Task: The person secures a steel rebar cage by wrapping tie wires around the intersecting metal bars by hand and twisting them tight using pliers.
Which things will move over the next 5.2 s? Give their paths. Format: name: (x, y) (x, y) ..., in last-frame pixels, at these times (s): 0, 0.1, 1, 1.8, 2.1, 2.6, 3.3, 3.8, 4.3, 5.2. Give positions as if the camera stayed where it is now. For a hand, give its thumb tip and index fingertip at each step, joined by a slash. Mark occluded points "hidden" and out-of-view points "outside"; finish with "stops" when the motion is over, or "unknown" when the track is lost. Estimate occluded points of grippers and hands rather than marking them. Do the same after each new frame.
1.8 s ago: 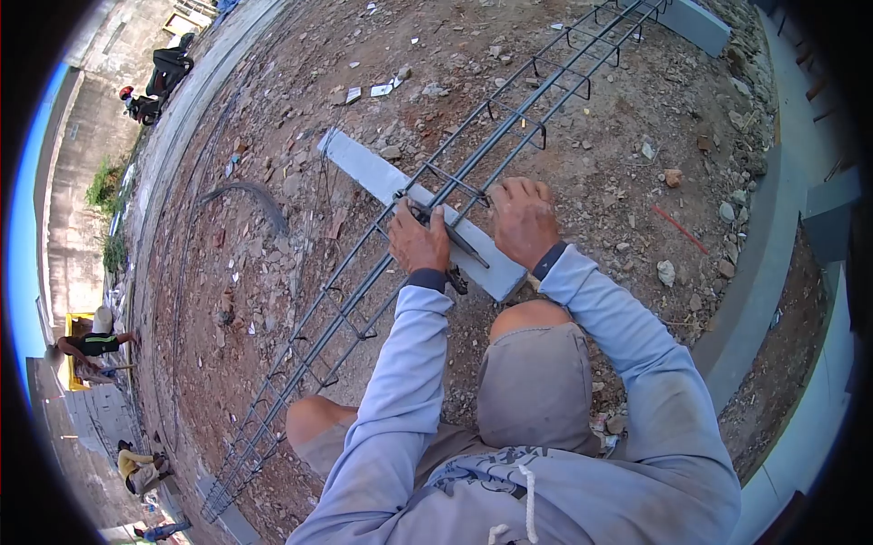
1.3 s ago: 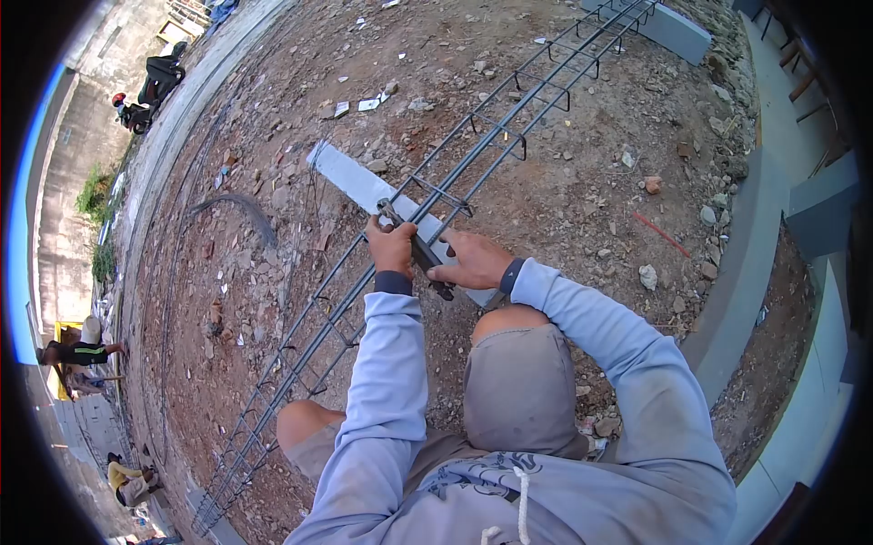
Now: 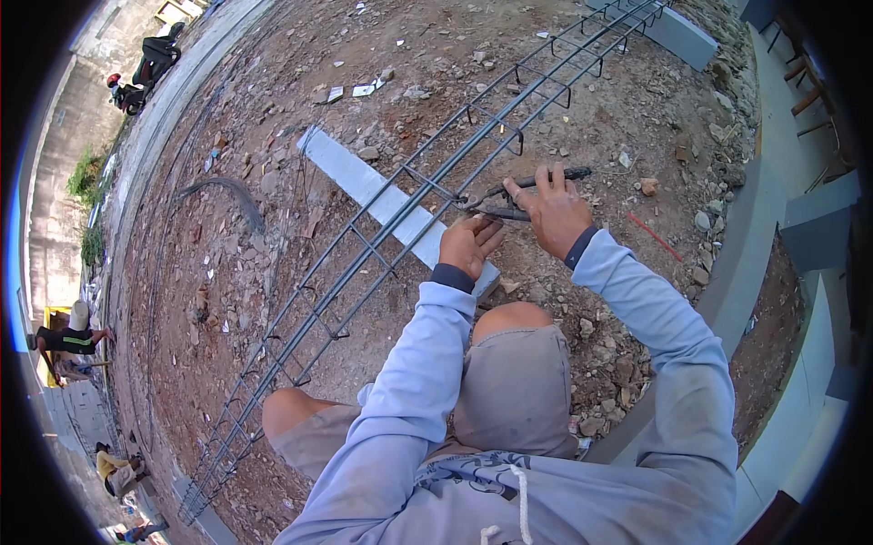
dark steel pliers: (518, 199) (518, 200) (514, 238) (519, 227) (522, 231) (524, 215) (522, 222) (520, 216) (518, 237) (513, 233)
left hand: (477, 215)/(485, 215) (474, 216)/(483, 215) (469, 201)/(483, 207) (474, 189)/(494, 200) (474, 188)/(498, 196) (474, 191)/(500, 189) (481, 189)/(506, 197) (485, 187)/(502, 195) (486, 192)/(499, 197) (473, 197)/(495, 207)
right hand: (535, 206)/(514, 181) (534, 207)/(513, 181) (512, 250)/(516, 256) (545, 249)/(546, 235) (533, 243)/(540, 246) (556, 228)/(558, 201) (544, 255)/(551, 211) (552, 235)/(554, 216) (524, 261)/(537, 270) (528, 256)/(539, 253)

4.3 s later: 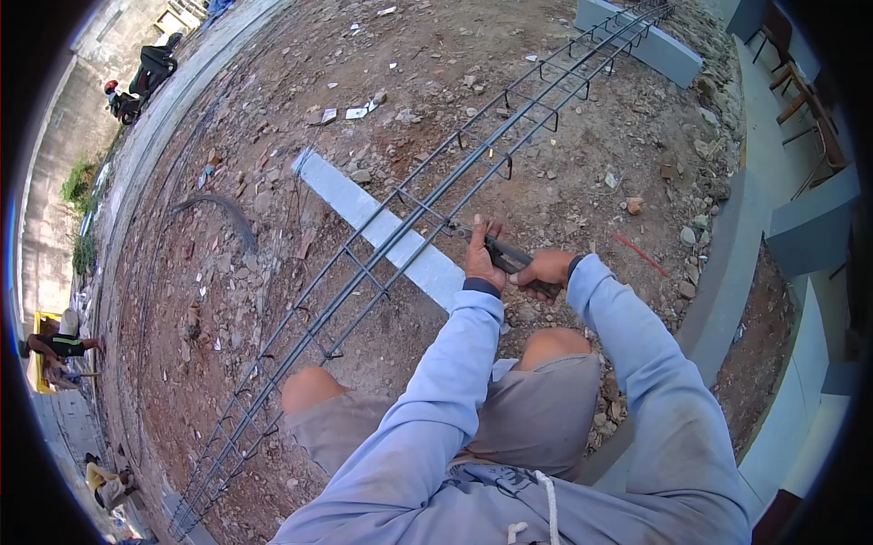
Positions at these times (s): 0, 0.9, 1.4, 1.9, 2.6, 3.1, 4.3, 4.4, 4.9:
dark steel pliers: (507, 259) (504, 255) (517, 253) (519, 250) (380, 225) (294, 292) (415, 223) stops
thin tie wire: hidden hidden hidden hidden hidden (220, 303) (264, 309) (267, 316) (254, 334)
left hand: (477, 217)/(488, 220) (464, 221)/(485, 231) (478, 225)/(484, 233) (470, 216)/(479, 234) (320, 236)/(333, 234) (222, 304)/(231, 306) (259, 309)/(264, 309) (256, 314)/(260, 315) (237, 326)/(245, 331)
right hand: (513, 282)/(526, 291) (517, 277)/(528, 274) (507, 286)/(513, 283) (508, 281)/(517, 283) (388, 283)/(382, 274) (284, 356)/(271, 333) (269, 317)/(269, 320) (272, 322)/(271, 326) (267, 343)/(270, 345)

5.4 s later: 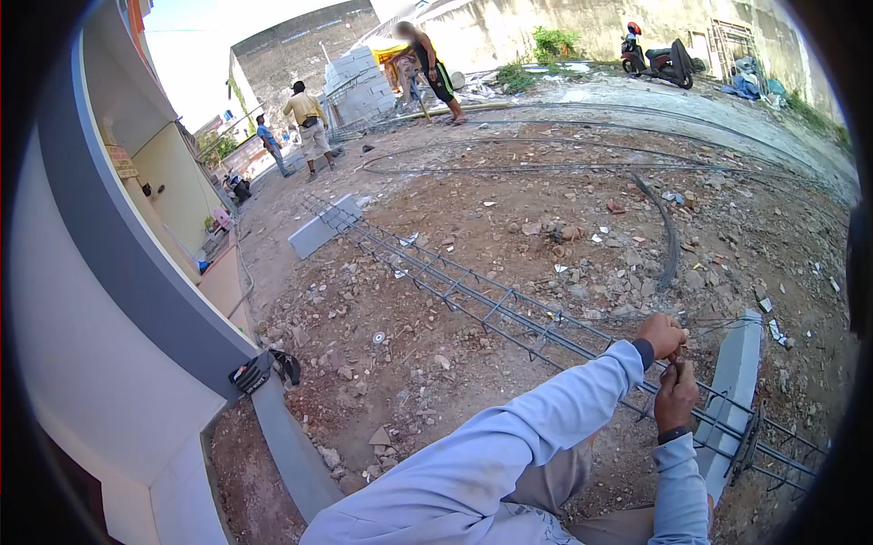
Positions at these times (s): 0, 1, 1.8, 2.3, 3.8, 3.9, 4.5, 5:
thin tie wire: (681, 350) (681, 350) (689, 342) (684, 342) (690, 323) (663, 303) (607, 337) (613, 345)
left hand: (686, 332)/(681, 342) (688, 328)/(681, 343) (694, 323)/(685, 335) (687, 319)/(682, 331) (686, 326)/(678, 327) (662, 302)/(654, 305) (609, 324)/(595, 327) (608, 345)/(602, 342)
right hand: (674, 368)/(673, 370) (677, 368)/(674, 374) (680, 368)/(674, 374) (681, 367)/(674, 372) (690, 405)/(690, 410) (673, 395)/(671, 399) (613, 350)/(614, 354) (612, 348)/(613, 355)

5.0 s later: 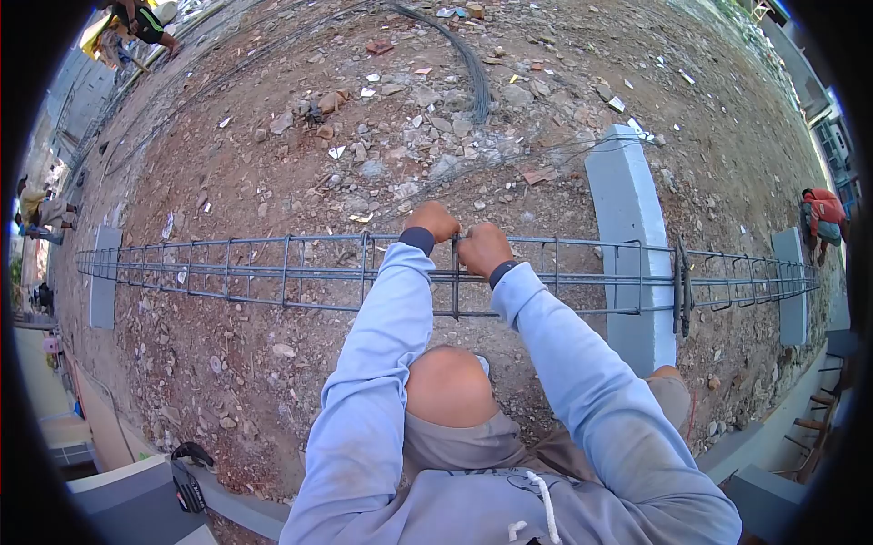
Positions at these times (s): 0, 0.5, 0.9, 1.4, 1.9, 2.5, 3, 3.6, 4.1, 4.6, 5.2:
left hand: (451, 230)/(440, 227) (458, 225)/(448, 224) (456, 227)/(448, 229) (454, 221)/(448, 221) (442, 248)/(448, 240) (454, 251)/(448, 237) (449, 245)/(442, 235) (448, 247)/(443, 200) (466, 248)/(449, 214) (464, 241)/(452, 230) (464, 233)/(450, 233)
right hand: (465, 244)/(469, 250) (460, 256)/(460, 256) (464, 233)/(473, 228) (464, 231)/(466, 230) (463, 234)/(465, 231) (464, 234)/(465, 229) (464, 231)/(466, 229) (460, 232)/(460, 216) (463, 236)/(457, 225) (459, 229)/(469, 224) (453, 222)/(462, 218)

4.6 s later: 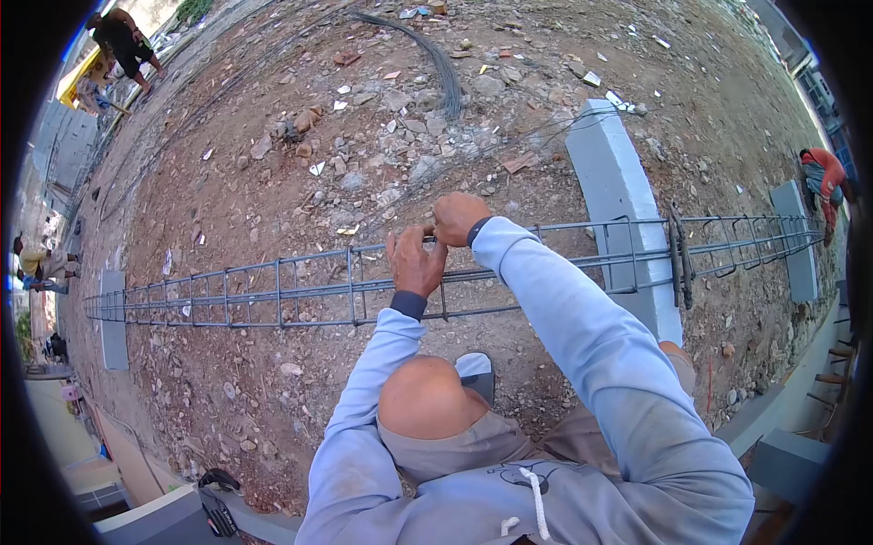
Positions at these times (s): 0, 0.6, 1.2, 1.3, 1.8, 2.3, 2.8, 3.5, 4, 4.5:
dark steel pliers: (679, 255) (679, 255) (681, 252) (677, 252) (647, 201) (490, 207) (466, 188) (449, 190) (443, 172) (417, 175)
left hand: (444, 241)/(431, 232) (443, 233)/(431, 235) (441, 239)/(433, 233) (439, 239)/(432, 235) (441, 240)/(433, 234) (442, 239)/(434, 234) (440, 243)/(432, 235) (439, 244)/(419, 220) (463, 204)/(457, 186) (437, 184)/(443, 192)
right hand: (437, 230)/(447, 223) (431, 224)/(440, 218) (670, 246)/(691, 231) (664, 274)/(689, 248) (643, 231)/(644, 227) (528, 207)/(490, 192) (501, 186)/(458, 187) (458, 175)/(463, 172) (433, 180)/(433, 169) (390, 134)/(391, 129)

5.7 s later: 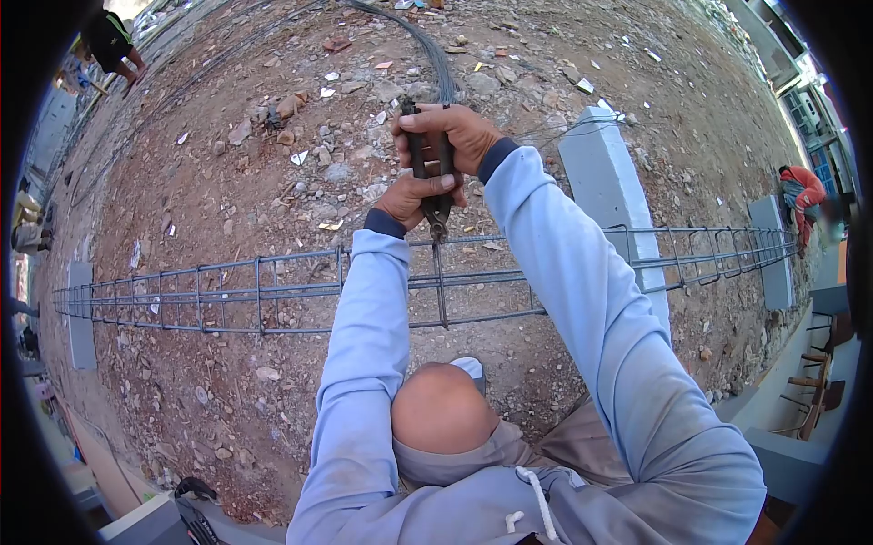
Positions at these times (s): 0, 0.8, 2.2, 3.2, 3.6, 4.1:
dark steel pliers: (432, 169) (437, 170) (430, 177) (427, 178) (521, 228) (608, 255)
left hand: (449, 177)/(458, 175) (456, 183)/(458, 176) (450, 172)/(457, 161) (468, 191)/(436, 160) (510, 240)/(518, 232) (524, 230)/(513, 212)
right hand: (408, 119)/(401, 129) (412, 139)/(431, 134) (425, 130)/(422, 121) (397, 89)/(408, 117) (531, 234)/(558, 213) (610, 286)/(628, 267)

